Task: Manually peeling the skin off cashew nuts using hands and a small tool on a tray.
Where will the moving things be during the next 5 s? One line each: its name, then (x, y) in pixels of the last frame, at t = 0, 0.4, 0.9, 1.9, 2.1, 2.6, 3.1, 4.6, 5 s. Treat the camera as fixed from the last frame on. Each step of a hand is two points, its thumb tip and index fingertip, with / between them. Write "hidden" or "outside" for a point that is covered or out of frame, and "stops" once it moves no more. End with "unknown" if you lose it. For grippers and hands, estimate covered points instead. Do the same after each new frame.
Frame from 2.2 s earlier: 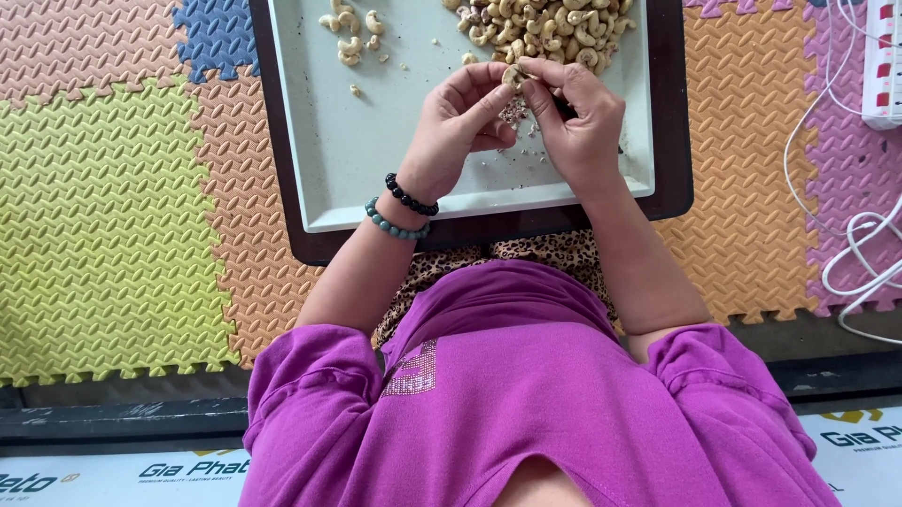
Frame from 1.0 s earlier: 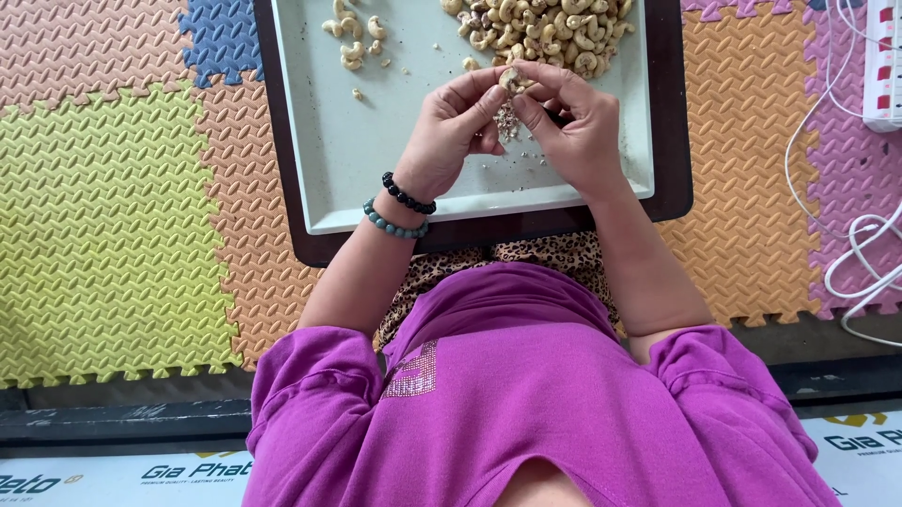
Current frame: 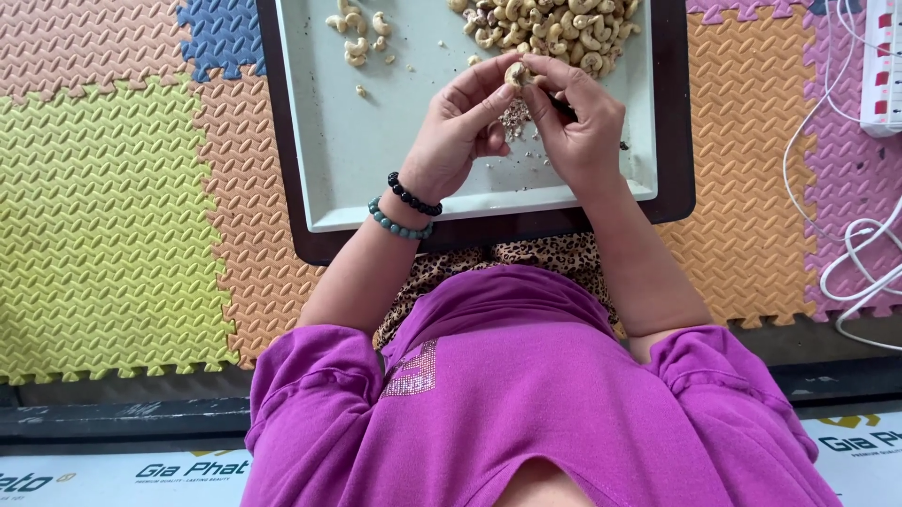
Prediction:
cashew nut: (474, 61) (474, 61) (474, 61) (474, 61) (474, 61) (474, 61) (467, 68) (494, 73) (454, 64)
left hand: (506, 94)/(517, 57) (509, 98)/(520, 72) (508, 92)/(511, 57) (504, 95)/(513, 78) (506, 96)/(513, 77) (385, 49)/(396, 50) (458, 62)/(469, 56) (497, 94)/(491, 62) (445, 60)/(444, 46)
right hand: (520, 90)/(528, 58) (526, 83)/(527, 65) (530, 84)/(539, 52) (520, 86)/(515, 67) (529, 80)/(528, 64) (538, 77)/(539, 60) (537, 71)/(540, 54) (513, 94)/(514, 69) (524, 86)/(525, 66)

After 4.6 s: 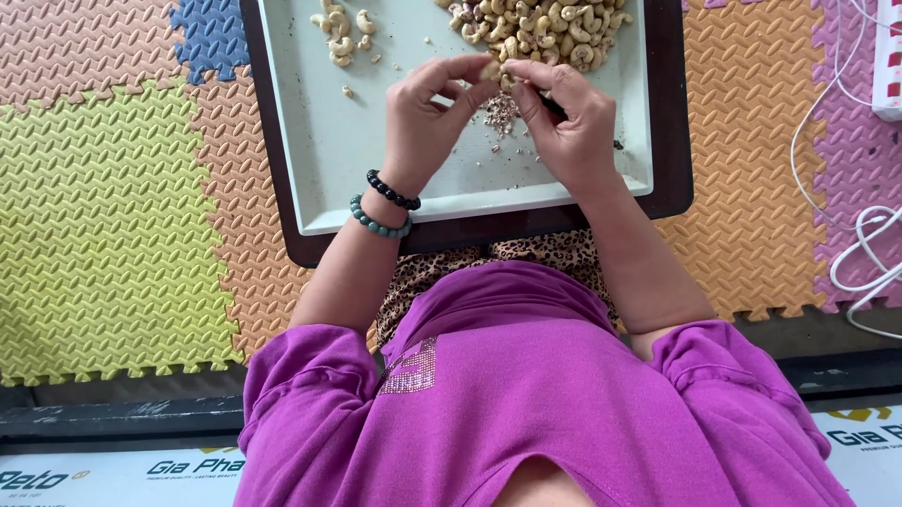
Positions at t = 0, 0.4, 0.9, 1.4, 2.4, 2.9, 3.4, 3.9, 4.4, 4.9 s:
cashew nut: (490, 70) (453, 62) (408, 52) stops
cashew nut: hidden hidden hidden (490, 72) (493, 77) (495, 85) stops
left hand: (495, 91)/(488, 58) (443, 57)/(441, 44) (484, 82)/(478, 47) (487, 87)/(486, 54) (495, 98)/(485, 51) (495, 106)/(483, 56) (489, 103)/(476, 42) (490, 109)/(477, 46) (488, 105)/(473, 43) (478, 97)/(474, 52)

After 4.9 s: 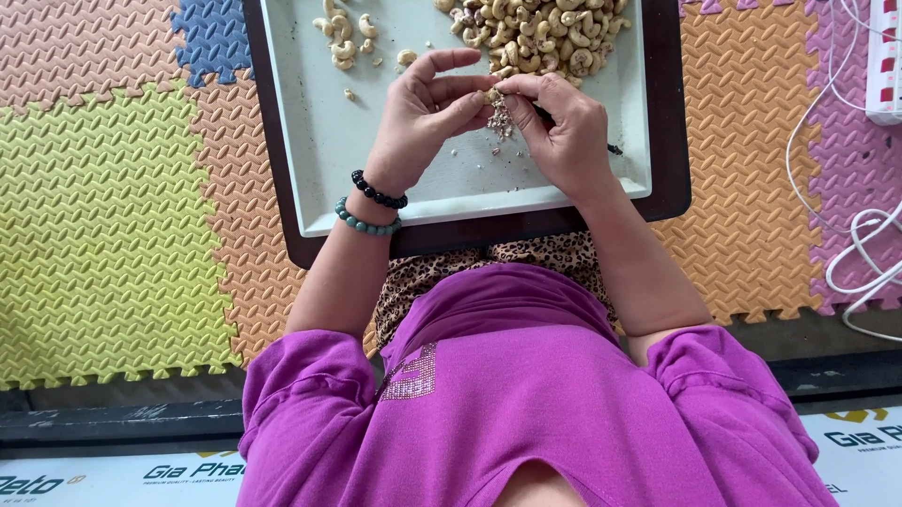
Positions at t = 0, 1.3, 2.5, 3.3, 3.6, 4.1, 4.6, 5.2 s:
small black-handled peeling knife: (548, 117) (554, 115) (547, 114) (547, 118) (553, 119) (571, 106) (561, 106) (550, 112)
cashew nut: (493, 96) (496, 82) (492, 87) (494, 90) (491, 92) (430, 73) (372, 55) (372, 55)
left hand: (477, 101)/(473, 56) (481, 95)/(487, 79) (496, 108)/(494, 76) (497, 110)/(498, 81) (495, 110)/(498, 86) (409, 46)/(410, 28) (472, 51)/(464, 35) (490, 81)/(500, 54)
right hand: (507, 101)/(502, 86) (509, 99)/(509, 70) (509, 98)/(506, 77) (503, 107)/(502, 81) (501, 102)/(496, 85) (533, 79)/(534, 62) (526, 83)/(524, 65) (510, 97)/(509, 74)

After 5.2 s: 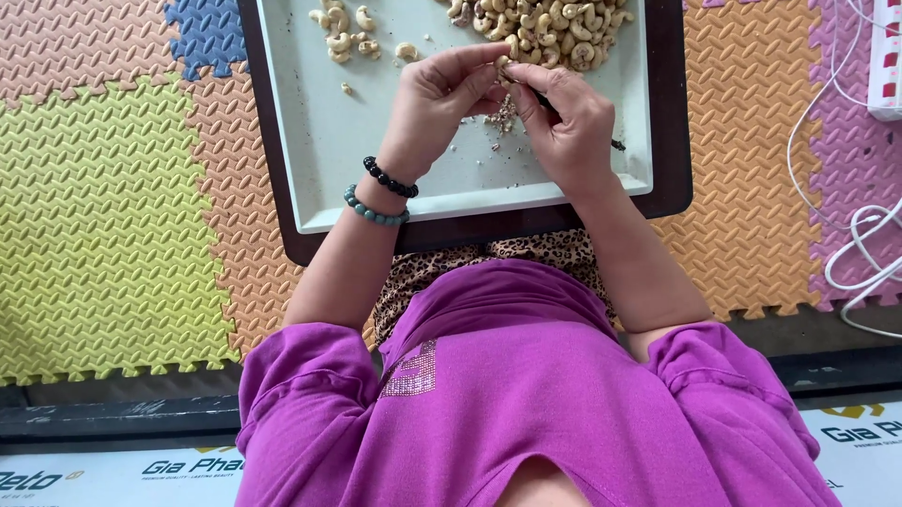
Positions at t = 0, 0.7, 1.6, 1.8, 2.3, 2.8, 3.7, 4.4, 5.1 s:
cashew nut: (503, 66) (502, 68) (509, 81) (509, 84) (506, 79) (501, 75) hidden hidden (404, 20)
left hand: (492, 76)/(502, 49) (495, 89)/(502, 56) (503, 99)/(504, 63) (503, 104)/(506, 74) (505, 104)/(503, 62) (502, 94)/(501, 67) (406, 39)/(403, 14) (455, 21)/(450, 28) (489, 87)/(498, 63)
right hand: (512, 92)/(511, 69) (515, 93)/(509, 71) (507, 102)/(513, 66) (507, 99)/(516, 68) (511, 96)/(512, 67) (519, 88)/(518, 59) (527, 75)/(526, 56) (506, 99)/(498, 79) (511, 100)/(515, 66)

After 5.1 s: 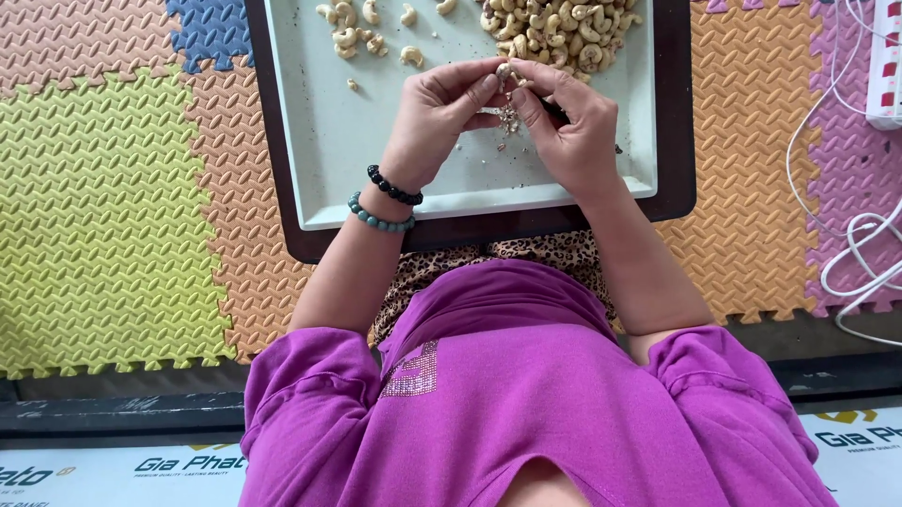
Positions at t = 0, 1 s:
cashew nut: (507, 73) (511, 95)
left hand: (492, 86)/(500, 61) (506, 106)/(514, 93)

